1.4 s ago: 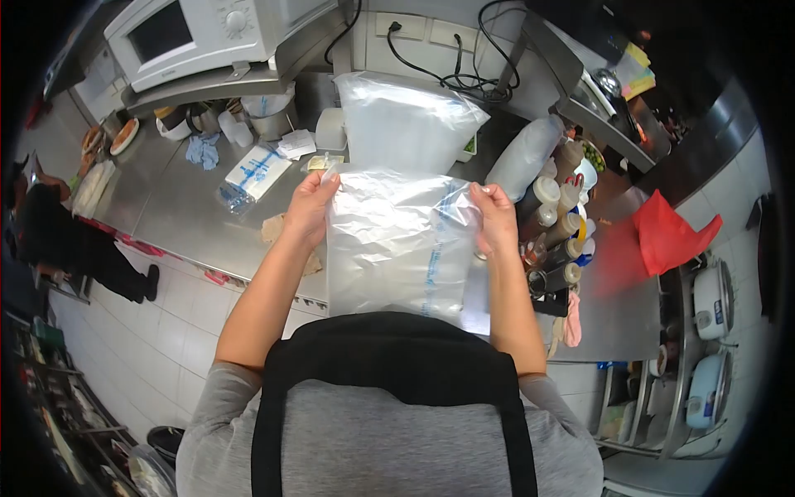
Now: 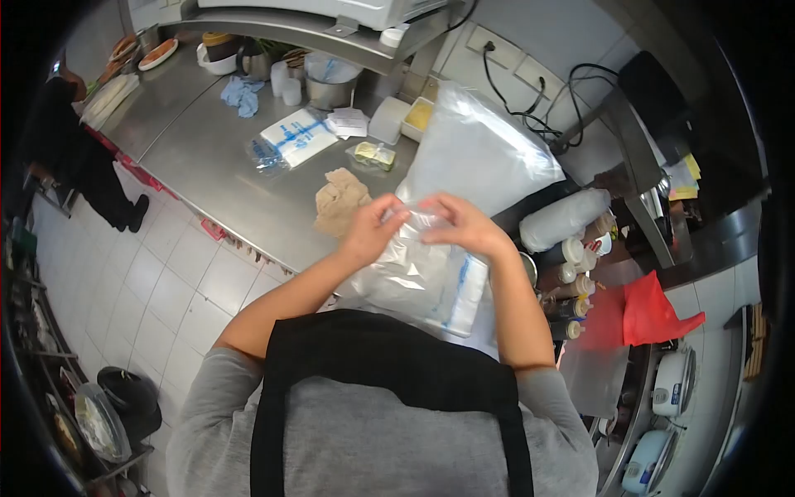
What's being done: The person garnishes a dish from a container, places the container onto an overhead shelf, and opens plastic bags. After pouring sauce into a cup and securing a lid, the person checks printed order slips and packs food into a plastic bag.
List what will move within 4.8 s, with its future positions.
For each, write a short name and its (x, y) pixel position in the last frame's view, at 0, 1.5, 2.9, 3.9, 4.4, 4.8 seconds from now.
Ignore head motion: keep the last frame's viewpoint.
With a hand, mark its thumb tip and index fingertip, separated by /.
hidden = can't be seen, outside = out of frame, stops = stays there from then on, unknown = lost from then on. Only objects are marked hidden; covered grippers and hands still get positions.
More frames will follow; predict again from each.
clear plastic bag with blue print: (404, 263) (460, 268) (465, 171) (471, 176) (479, 168) (479, 168)
clear plastic bag with blue print: hidden hidden hidden hidden (431, 268) (423, 298)
left hand: (405, 217)/(400, 217) (414, 215)/(418, 224) (407, 165)/(412, 169) (401, 201)/(400, 199) (406, 238)/(408, 239) (392, 284)/(393, 243)
right hand: (425, 233)/(424, 213) (539, 261)/(528, 270) (475, 212)/(469, 209) (483, 238)/(488, 232) (469, 290)/(468, 277) (468, 314)/(465, 316)

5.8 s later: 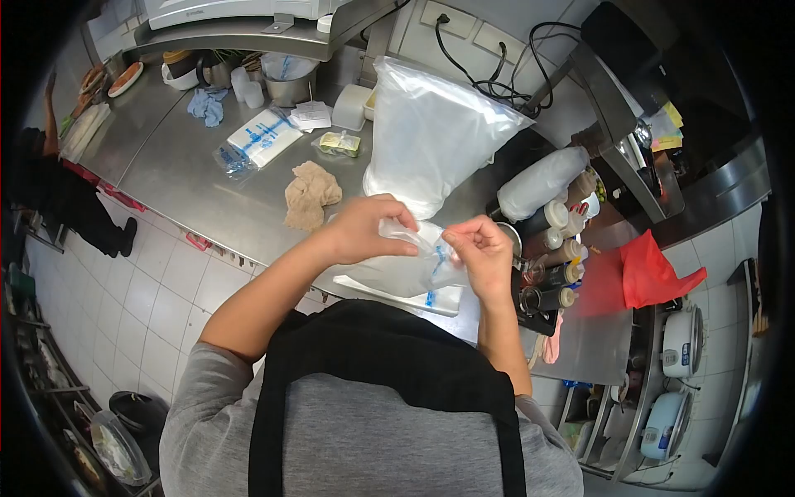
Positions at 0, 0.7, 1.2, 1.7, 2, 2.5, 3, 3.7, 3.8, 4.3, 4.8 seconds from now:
clear plastic bag with blue print: (407, 263) (485, 258) (511, 246) (438, 158) (429, 139) (428, 137) (427, 130) (434, 129) stops
crumpled tan cloth: (311, 195) (311, 195) (311, 195) (311, 195) (311, 195) (311, 195) (303, 190) (279, 224) stops
left hand: (411, 249)/(404, 230) (432, 282)/(435, 275) (411, 245)/(404, 254) (394, 66)/(400, 70) (370, 158)/(379, 160) (385, 147)/(387, 146) (339, 199)/(345, 185) (375, 243)/(377, 225) (386, 255)/(388, 243) (375, 243)/(373, 209) (370, 217)/(369, 203)
right hand: (447, 233)/(451, 232) (474, 223)/(481, 220) (553, 221)/(535, 223) (530, 110)/(527, 111) (445, 186)/(440, 180) (445, 182)/(442, 180) (434, 212)/(440, 205) (427, 266)/(436, 247) (424, 271)/(436, 246) (436, 249)/(439, 236) (444, 253)/(453, 232)

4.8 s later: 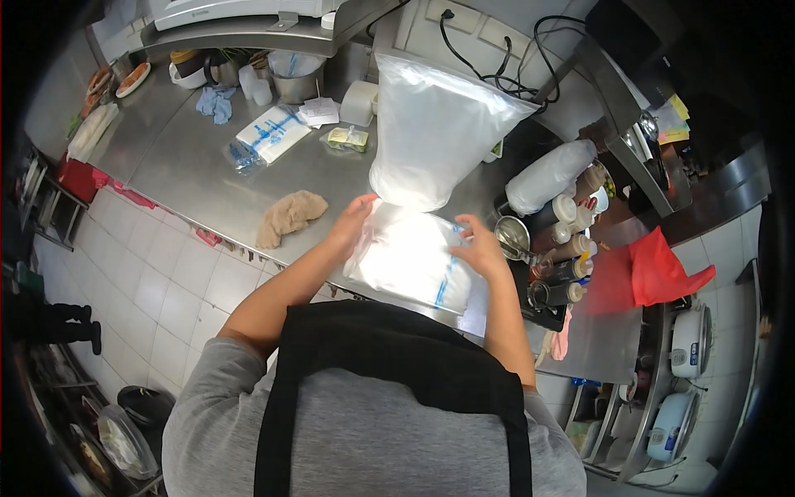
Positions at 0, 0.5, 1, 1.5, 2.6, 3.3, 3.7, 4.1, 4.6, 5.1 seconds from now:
clear plastic bag with blue print: (410, 252) (438, 280) (459, 254) (442, 245) (453, 251) (360, 266) (523, 185) (470, 128) (451, 116) (453, 122)
left hand: (378, 211)/(377, 197) (372, 285)/(373, 272) (384, 153)/(391, 143) (386, 148)/(387, 147) (366, 147)/(376, 150) (416, 177)/(402, 181) (369, 197)/(364, 201) (395, 98)/(404, 101) (399, 135)/(403, 132) (380, 175)/(378, 161)
right hand: (452, 247)/(461, 225) (485, 295)/(492, 295) (521, 213)/(529, 187) (452, 195)/(453, 193) (493, 212)/(492, 214) (420, 238)/(420, 220) (578, 196)/(567, 208) (487, 120)/(482, 122) (442, 156)/(452, 153) (441, 195)/(459, 183)

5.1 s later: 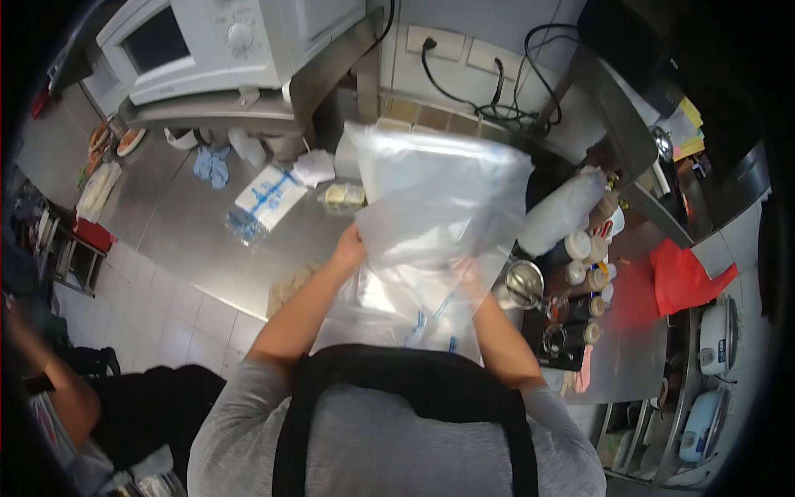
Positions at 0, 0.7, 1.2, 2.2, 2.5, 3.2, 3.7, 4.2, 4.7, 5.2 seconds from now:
clear plastic bag with blue print: (437, 205) (431, 170) stops
clear plastic bag with blue print: (397, 313) (371, 320) (448, 397) (436, 361) (440, 352) (407, 396) (369, 396) (337, 435) (354, 396) (348, 399)
left hand: (380, 237)/(377, 221) (321, 251)/(322, 240) (422, 349)/(418, 327) (377, 258)/(379, 257) (380, 256)/(379, 255) (423, 301)/(426, 296) (393, 303)/(384, 305) (293, 347)/(298, 338) (324, 393)/(314, 385) (322, 333)/(313, 326)
right hand: (446, 249)/(464, 232) (439, 331)/(436, 328) (500, 322)/(500, 315) (535, 294)/(536, 286) (542, 291)/(539, 291) (431, 310)/(435, 293) (411, 313)/(420, 305) (347, 330)/(363, 329) (321, 305)/(307, 292) (325, 277)/(304, 285)

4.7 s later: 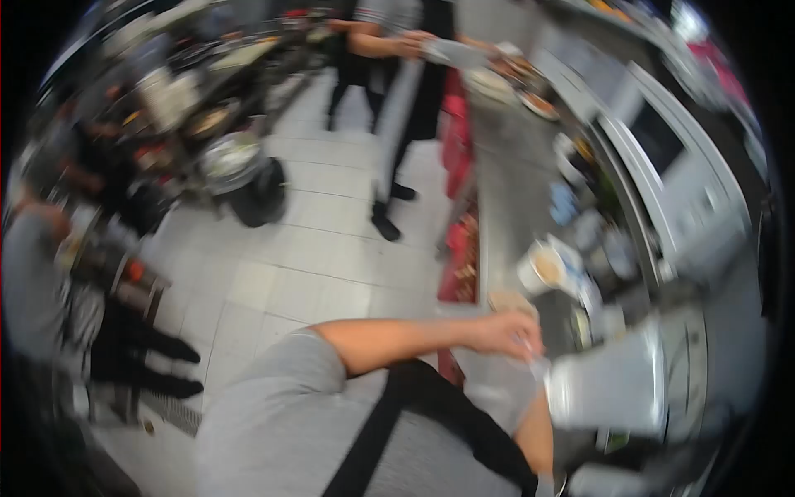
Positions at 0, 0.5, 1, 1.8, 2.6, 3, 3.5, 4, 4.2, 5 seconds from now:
clear plastic bag with blue print: (497, 385) (523, 377) (576, 402) (578, 397) (560, 414) (567, 411) (574, 430) (588, 408) (614, 406) (597, 400)
left hand: (528, 362)/(530, 353) (568, 350)/(570, 342) (618, 387)/(625, 373) (629, 335)/(631, 317) (578, 390)/(570, 390) (605, 370)/(592, 370) (593, 385)/(589, 389) (624, 349)/(620, 350) (655, 326)/(654, 330) (574, 360)/(576, 360)
right hand: (518, 338)/(524, 324) (592, 340)/(576, 326) (612, 459)/(619, 455) (651, 445)/(653, 443) (666, 463)/(672, 446) (622, 434)/(618, 440) (642, 485)/(637, 466) (652, 447)/(647, 446) (663, 417)/(663, 415) (580, 417)/(579, 417)

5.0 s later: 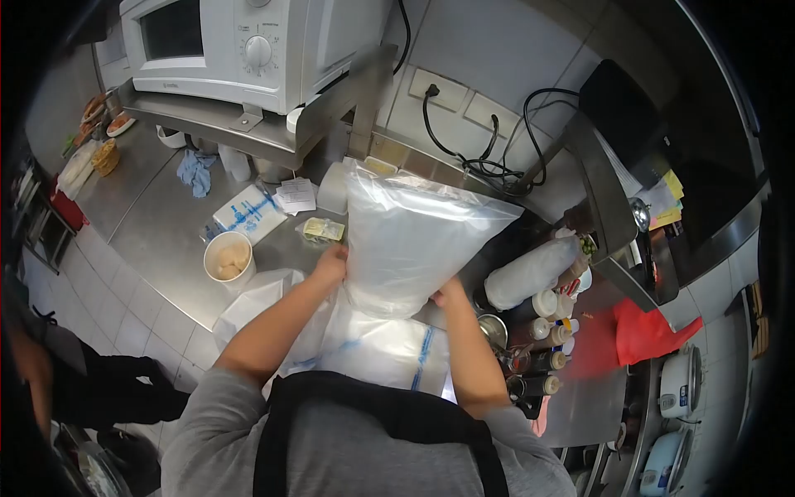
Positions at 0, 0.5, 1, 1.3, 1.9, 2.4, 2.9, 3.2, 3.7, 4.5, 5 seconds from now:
clear plastic bag with blue print: (286, 321) (286, 321) (345, 377) (361, 358) (401, 399) (284, 391) (297, 367) (356, 401) (383, 405) (363, 400) (360, 388)
crumpled tan cloth: (260, 340) (260, 340) (260, 340) (260, 340) (260, 340) (268, 307) hidden hidden hidden hidden hidden
left hand: (351, 259)/(353, 255) (343, 288)/(344, 283) (363, 314)/(358, 297) (330, 296)/(326, 278) (346, 349)/(349, 336) (226, 375)/(227, 371) (249, 340)/(252, 335) (311, 343)/(311, 325) (345, 322)/(357, 322) (329, 325)/(337, 329) (324, 326)/(324, 308)
right hand: (424, 268)/(423, 264) (415, 308)/(424, 301) (409, 348)/(419, 329) (474, 335)/(474, 306) (520, 305)/(512, 318) (302, 292)/(295, 283) (391, 337)/(374, 304) (448, 351)/(451, 338) (486, 367)/(480, 372) (447, 365)/(455, 374) (444, 369)/(445, 356)

